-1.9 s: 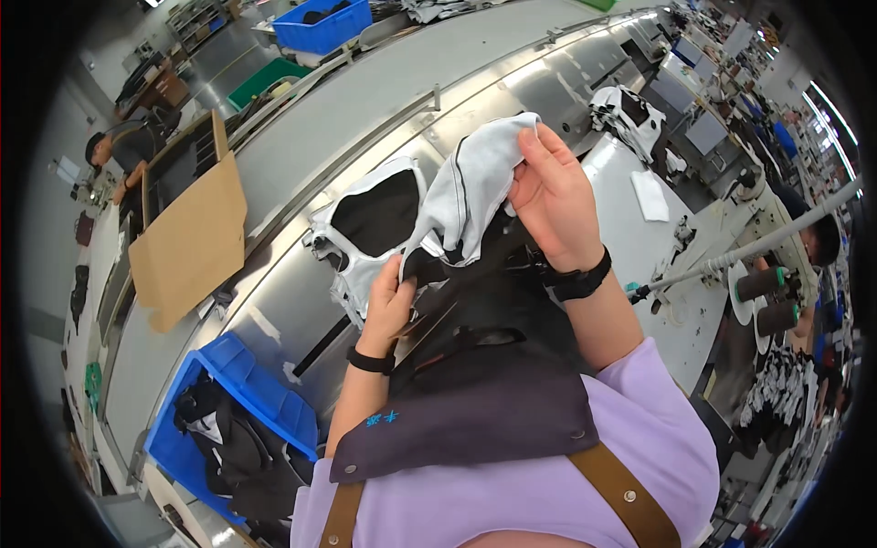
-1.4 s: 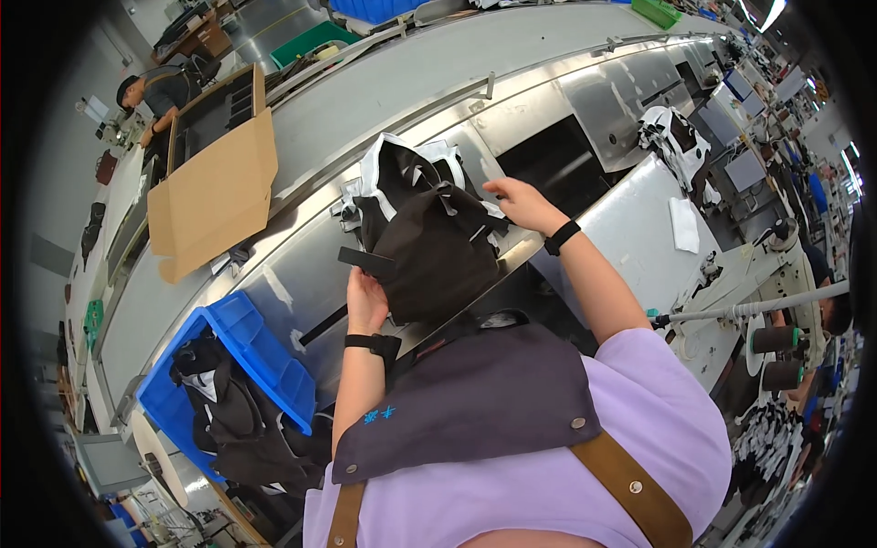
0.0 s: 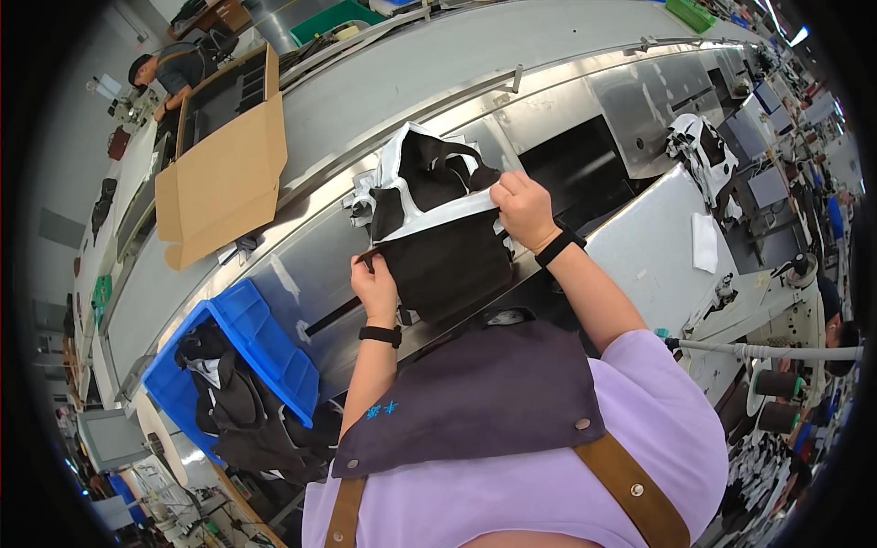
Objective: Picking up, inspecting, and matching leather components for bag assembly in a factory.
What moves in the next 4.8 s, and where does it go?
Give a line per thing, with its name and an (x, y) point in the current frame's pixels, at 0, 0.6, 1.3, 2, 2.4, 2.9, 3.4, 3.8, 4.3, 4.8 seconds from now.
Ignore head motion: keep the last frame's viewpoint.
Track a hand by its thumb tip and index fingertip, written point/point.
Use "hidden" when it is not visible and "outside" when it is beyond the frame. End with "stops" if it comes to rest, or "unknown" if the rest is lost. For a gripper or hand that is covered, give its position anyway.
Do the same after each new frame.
dark brown and white leather bag shell: (436, 226) (432, 218) (442, 219) (450, 217) (432, 212) (424, 215) (416, 230) (412, 232) (419, 226) (417, 238)
left hand: (378, 253)/(377, 253) (401, 271)/(391, 259) (379, 252)/(374, 242) (349, 249)/(361, 231) (343, 214)/(360, 211) (399, 279)/(390, 271) (310, 391)/(308, 386) (297, 419)/(294, 415) (250, 427)/(254, 442) (261, 442)/(246, 457)
right hand: (505, 197)/(504, 198) (504, 207)/(506, 203) (492, 184)/(497, 172) (532, 174)/(509, 140) (492, 162)/(489, 160) (395, 227)/(388, 187) (396, 245)/(420, 228) (411, 245)/(409, 247) (418, 241)/(410, 222) (420, 211)/(413, 194)

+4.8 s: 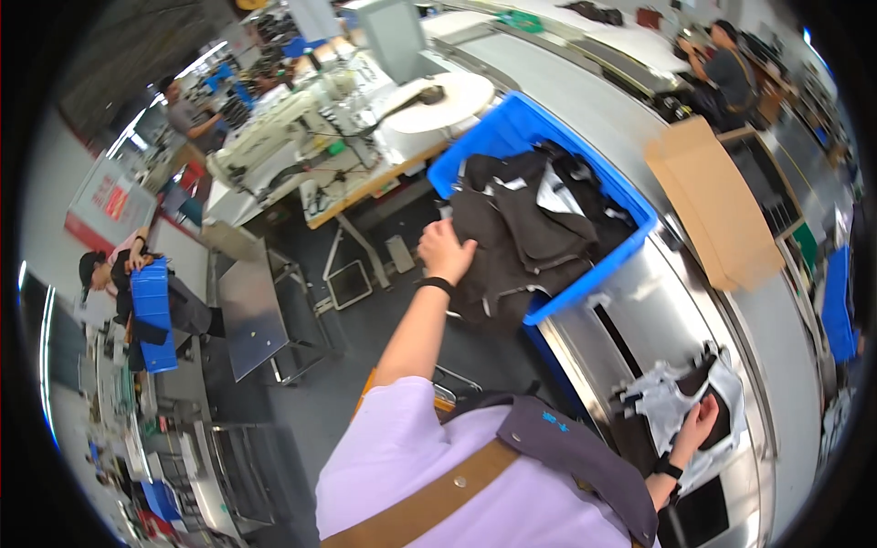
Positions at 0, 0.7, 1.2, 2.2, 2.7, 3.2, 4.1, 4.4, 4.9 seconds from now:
dark brown and white leather bag shell: (685, 411) (718, 423) stops
dark brown and white leather bag shell: (521, 222) (590, 130) (659, 266) (736, 468) (696, 478) (660, 507) (669, 500) (674, 471) (674, 508)
left hand: (472, 243)/(450, 221) (524, 110)/(529, 101) (698, 203)/(712, 190) (806, 414)/(799, 424) (771, 444)/(774, 439) (712, 475)/(703, 490) (721, 460)/(724, 454) (722, 401)/(716, 409) (678, 453)/(698, 451)
right hand: (696, 404)/(708, 394) (641, 378)/(648, 366) (663, 354)/(691, 323) (745, 512)/(744, 510) (712, 462)/(730, 459) (696, 481)/(726, 490) (679, 499)/(678, 505) (705, 533)/(707, 522) outside/(717, 544)

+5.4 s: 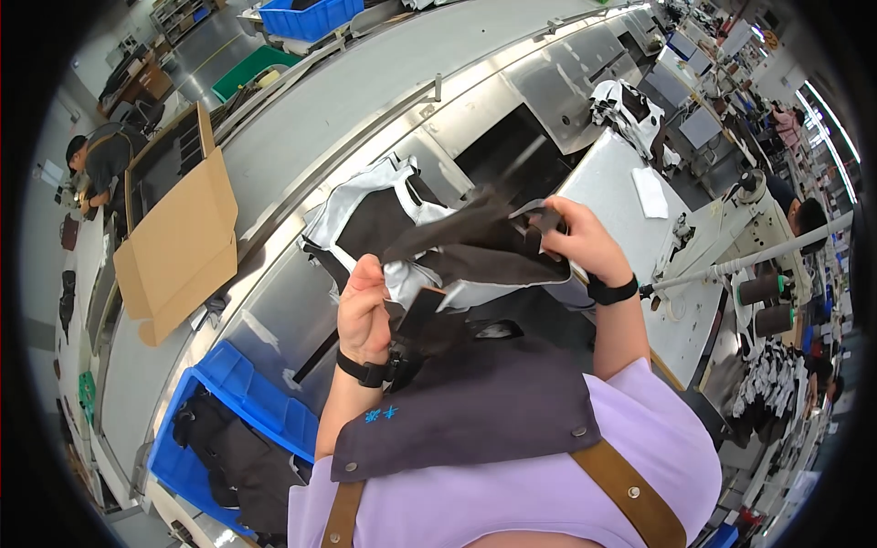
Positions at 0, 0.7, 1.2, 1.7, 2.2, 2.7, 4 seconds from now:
dark brown and white leather bag shell: (473, 267) (466, 298) (446, 319) (435, 308) (445, 276) (476, 265) (473, 241)
left hand: (390, 294)/(379, 271) (391, 303)/(379, 295) (361, 313)/(378, 298) (327, 289)/(366, 289) (367, 284)/(380, 281) (364, 220)/(380, 200) (441, 224)/(437, 218)
right hand: (540, 229)/(543, 220) (492, 246)/(479, 246) (491, 278)/(464, 255) (473, 236)/(460, 262) (508, 207)/(488, 236) (519, 236)/(499, 230) (483, 165)/(465, 170)

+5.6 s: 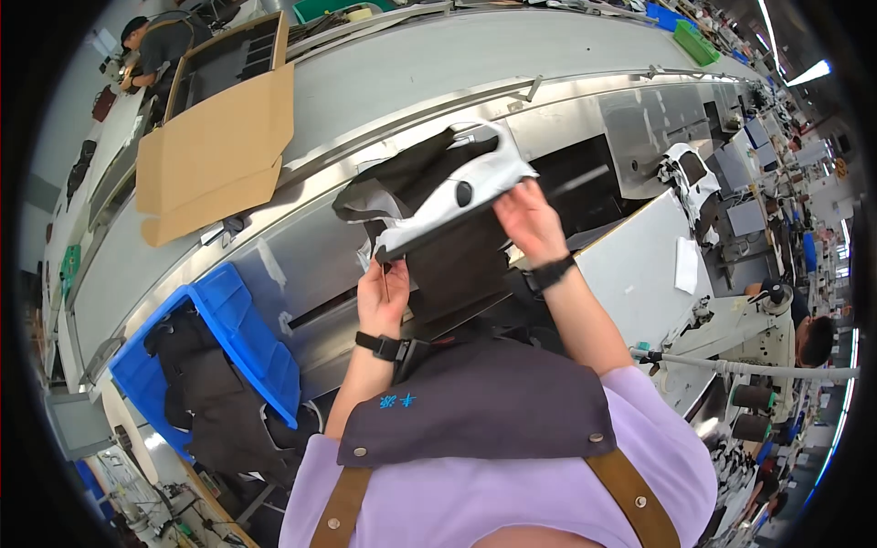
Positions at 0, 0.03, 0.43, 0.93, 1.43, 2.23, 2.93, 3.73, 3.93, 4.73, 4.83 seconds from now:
dark brown and white leather bag shell: (441, 212) (436, 213) (440, 217) (432, 222) (437, 208) (429, 215) (421, 208) (413, 208) (399, 217) (424, 208) (423, 209)
left hand: (373, 257)/(381, 247) (373, 258)/(380, 248) (390, 270)/(384, 252) (364, 260)/(355, 265) (394, 279)/(388, 269) (382, 219)/(378, 223) (337, 224)/(340, 218) (351, 229)/(339, 225) (323, 237)/(309, 235) (379, 263)/(348, 251) (393, 269)/(360, 249)
right hand: (529, 189)/(524, 172) (511, 192)/(512, 178) (505, 189)/(509, 171) (501, 192)/(495, 189) (378, 222)/(376, 197) (434, 144)/(445, 135) (462, 135)/(451, 123) (377, 259)/(365, 255) (387, 218)/(380, 185) (499, 190)/(506, 171) (499, 204)/(503, 178)

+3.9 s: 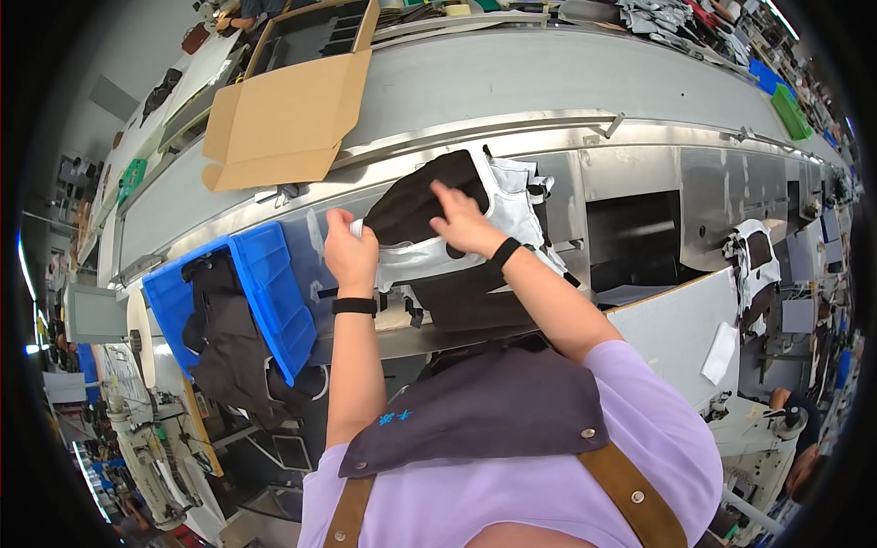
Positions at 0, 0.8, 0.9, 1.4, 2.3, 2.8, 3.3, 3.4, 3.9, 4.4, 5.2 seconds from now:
dark brown and white leather bag shell: (432, 230) (465, 225) (464, 225) (471, 237) (462, 243) (470, 237) (459, 236) (460, 234) (465, 242) stops
dark brown and white leather bag shell: (236, 349) (236, 349) (236, 349) (236, 349) (236, 349) (236, 349) (236, 349) (236, 349) (233, 360) (243, 350) (136, 283)
left hand: (366, 224)/(353, 218) (413, 263)/(388, 243) (425, 273)/(399, 244) (412, 294)/(420, 285) (428, 321)/(434, 318) (414, 209)/(408, 198) (378, 209)/(400, 205) (378, 220)/(400, 219) (239, 389)/(229, 400) (251, 383)/(246, 395) (107, 325)/(107, 298)
right hand: (435, 221)/(437, 186) (554, 223)/(568, 206) (551, 238)/(563, 211) (567, 262)/(557, 251) (460, 200)/(470, 155) (493, 208)/(508, 169) (445, 218)/(440, 182) (451, 213)/(445, 179) outside (281, 384)/(236, 357) (260, 345)/(247, 295)

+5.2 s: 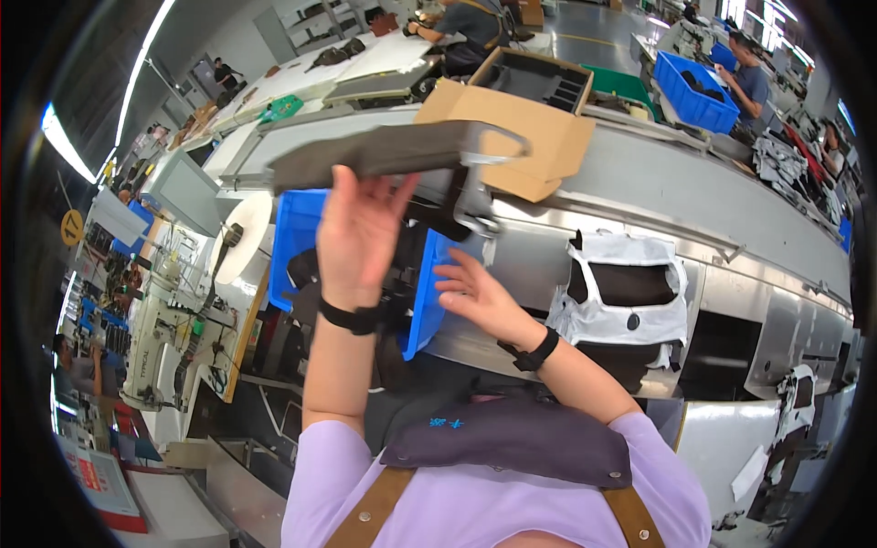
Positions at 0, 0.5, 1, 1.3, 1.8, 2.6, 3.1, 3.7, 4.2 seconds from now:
dark brown and white leather bag shell: (404, 164) (551, 181) (527, 272) (525, 263) (563, 309) (549, 306) (584, 268) (584, 327) (635, 361)
left hand: (335, 170)/(364, 149) (485, 225)/(508, 166) (495, 215)/(501, 210) (490, 212)/(516, 207) (570, 298)/(583, 250) (486, 243)/(513, 230) (535, 293)/(541, 241) (517, 285)/(553, 286) (588, 282)/(601, 291)
right hand: (449, 299)/(451, 254) (577, 255)/(575, 236) (586, 265)/(574, 263) (553, 303)/(551, 286) (542, 302)/(531, 278) (587, 309)/(578, 299) (604, 290)/(600, 252) (664, 325)/(678, 301) (712, 347)/(692, 356)

